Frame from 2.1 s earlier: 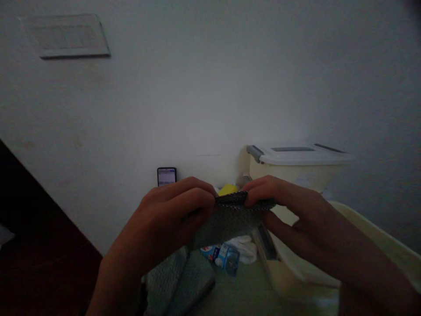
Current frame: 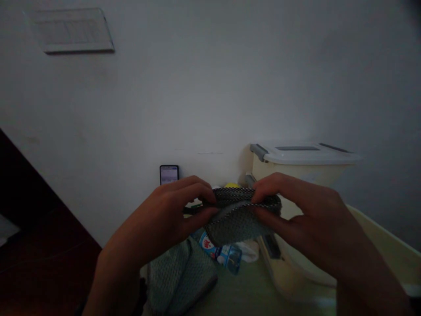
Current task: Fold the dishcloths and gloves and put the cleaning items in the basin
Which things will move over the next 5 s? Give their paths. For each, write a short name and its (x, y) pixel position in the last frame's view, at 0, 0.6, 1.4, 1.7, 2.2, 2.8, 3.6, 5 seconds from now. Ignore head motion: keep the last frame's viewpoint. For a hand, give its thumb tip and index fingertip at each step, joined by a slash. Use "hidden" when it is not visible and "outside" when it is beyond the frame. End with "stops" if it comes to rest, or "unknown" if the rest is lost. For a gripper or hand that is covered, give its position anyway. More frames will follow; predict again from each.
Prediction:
green dishcloth with checkered trim: (237, 219) (235, 222) (228, 234) (244, 218) (235, 238) (235, 222) (222, 213) (222, 224)
left hand: (212, 211)/(214, 206) (211, 211)/(216, 203) (214, 198)/(214, 192) (222, 230)/(216, 174) (235, 212)/(231, 167) (220, 190)/(222, 179) (220, 198)/(222, 190) (227, 198)/(232, 195)
right hand: (259, 206)/(255, 205) (259, 207)/(260, 209) (246, 208)/(247, 195) (255, 190)/(251, 180) (239, 207)/(233, 200) (263, 201)/(261, 156) (248, 193)/(243, 188) (236, 204)/(242, 202)

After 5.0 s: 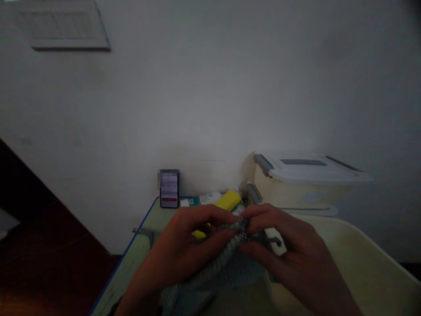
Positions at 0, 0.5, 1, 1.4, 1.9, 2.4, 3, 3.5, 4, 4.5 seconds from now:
green dishcloth with checkered trim: (228, 265) (234, 264) (260, 244) (243, 240) (234, 272) (236, 277) (226, 285) (257, 257) (245, 254) (245, 224)
left hand: (233, 233)/(238, 228) (229, 236)/(239, 227) (227, 245)/(221, 238) (218, 205)/(212, 187) (244, 232)/(245, 230) (240, 223)/(241, 231) (242, 249)/(244, 243) (229, 244)/(217, 248) (234, 225)/(229, 223) (220, 203)/(218, 198)
right hand: (243, 241)/(249, 240) (250, 232)/(259, 226) (294, 209)/(288, 197) (278, 213)/(277, 209) (252, 248)/(246, 239) (250, 237)/(248, 236) (250, 233)/(248, 241) (284, 205)/(277, 212) (262, 250)/(259, 233) unknown

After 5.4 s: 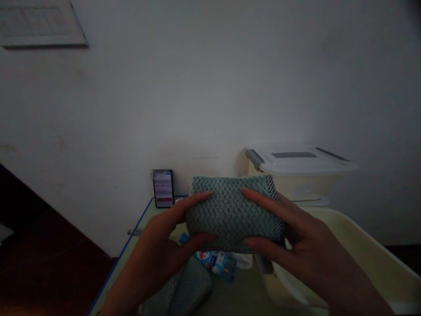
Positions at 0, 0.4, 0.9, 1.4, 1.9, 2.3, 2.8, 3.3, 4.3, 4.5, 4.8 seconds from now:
green dishcloth with checkered trim: (234, 213) (229, 221) (227, 235) (222, 238) (213, 264) (214, 246) (220, 241) (221, 241) (229, 242) (233, 240) (234, 244)
left hand: (208, 233)/(208, 195) (203, 234)/(207, 209) (193, 217)/(200, 213) (202, 228)/(198, 220) (211, 226)/(209, 219) (210, 223)/(208, 208) (209, 236)/(204, 227) (207, 236)/(205, 230) (223, 252)/(204, 218) (222, 243)/(206, 237) (217, 237)/(209, 241)
right hand: (249, 238)/(244, 193) (248, 237)/(231, 211) (245, 247)/(232, 221) (250, 244)/(243, 230) (220, 248)/(213, 227) (224, 243)/(219, 230) (228, 240)/(223, 221) (227, 241)/(224, 224) (231, 225)/(231, 210) (238, 222)/(237, 213) (238, 219)/(239, 221)

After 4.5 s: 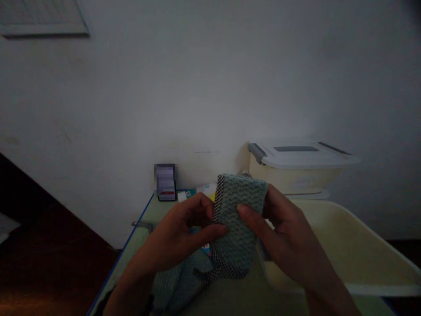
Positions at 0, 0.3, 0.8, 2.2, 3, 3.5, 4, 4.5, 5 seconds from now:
green dishcloth with checkered trim: (237, 226) (238, 230) (244, 215) (284, 251) (284, 253) hidden hidden hidden hidden
green dishcloth with checkered trim: (180, 281) (180, 281) (180, 281) (180, 281) (180, 281) (180, 281) (175, 272) (183, 228) (234, 232)
left hand: (226, 230)/(210, 224) (221, 224)/(213, 228) (240, 226)/(224, 216) (268, 220)/(264, 203) (266, 219)/(263, 203) (202, 234)/(200, 221) (176, 250)/(170, 252) (178, 200)/(175, 208) (204, 218)/(200, 186)
right hand: (241, 209)/(241, 202) (241, 207)/(243, 209) (246, 210)/(242, 194) (288, 247)/(293, 246) (282, 244)/(277, 242) (249, 231)/(252, 238) (197, 259)/(196, 263) (205, 241)/(204, 210) (248, 235)/(233, 215)

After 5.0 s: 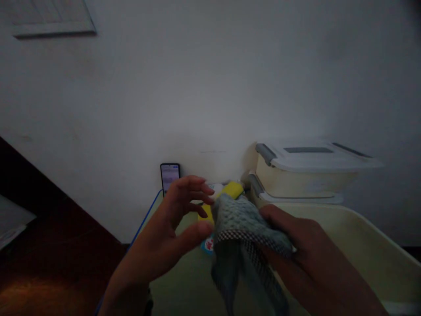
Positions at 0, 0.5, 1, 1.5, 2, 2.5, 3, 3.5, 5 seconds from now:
green dishcloth with checkered trim: (245, 241) (231, 244) (262, 254) (225, 265) (254, 244) (216, 255) (219, 257) (230, 251) (227, 258)
left hand: (213, 225)/(208, 191) (205, 233)/(220, 218) (226, 257)/(226, 232) (205, 211)/(208, 209) (207, 223)/(198, 220) (215, 228)/(224, 221) (218, 231)/(223, 225) (196, 215)/(192, 208) (220, 228)/(222, 227)
right hand: (257, 243)/(242, 221) (263, 236)/(264, 246) (270, 219)/(272, 224) (270, 230)/(266, 220) (286, 195)/(284, 211) (239, 234)/(236, 199) (239, 225)/(232, 226) (261, 207)/(259, 219) (239, 247)/(234, 227)

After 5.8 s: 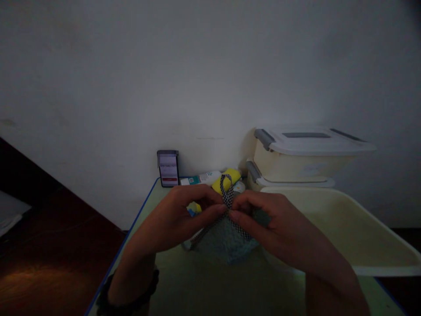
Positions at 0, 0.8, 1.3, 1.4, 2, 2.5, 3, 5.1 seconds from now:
green dishcloth with checkered trim: (225, 235) (224, 236) (224, 237) (223, 237) (224, 238) (224, 238) (224, 239) (270, 230)
left hand: (223, 211)/(223, 212) (223, 212)/(222, 214) (222, 211)/(221, 216) (222, 210)/(220, 214) (221, 210)/(219, 215) (221, 208)/(219, 213) (220, 212)/(220, 213) (234, 220)/(244, 233)
right hand: (231, 216)/(236, 224) (229, 213)/(233, 221) (228, 211)/(234, 221) (228, 213)/(233, 222) (230, 211)/(234, 221) (231, 210)/(232, 220) (229, 210)/(235, 221) (309, 158)/(273, 148)

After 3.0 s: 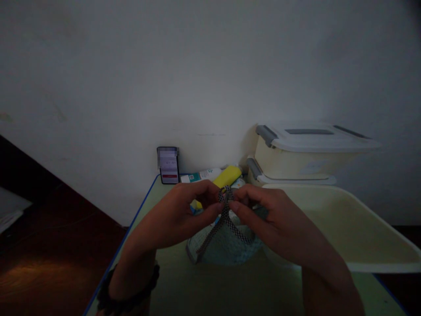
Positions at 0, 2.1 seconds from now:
green dishcloth with checkered trim: (225, 235) (272, 227)
left hand: (221, 208)/(221, 209) (235, 217)/(245, 230)
right hand: (231, 206)/(236, 218) (314, 153)/(276, 143)

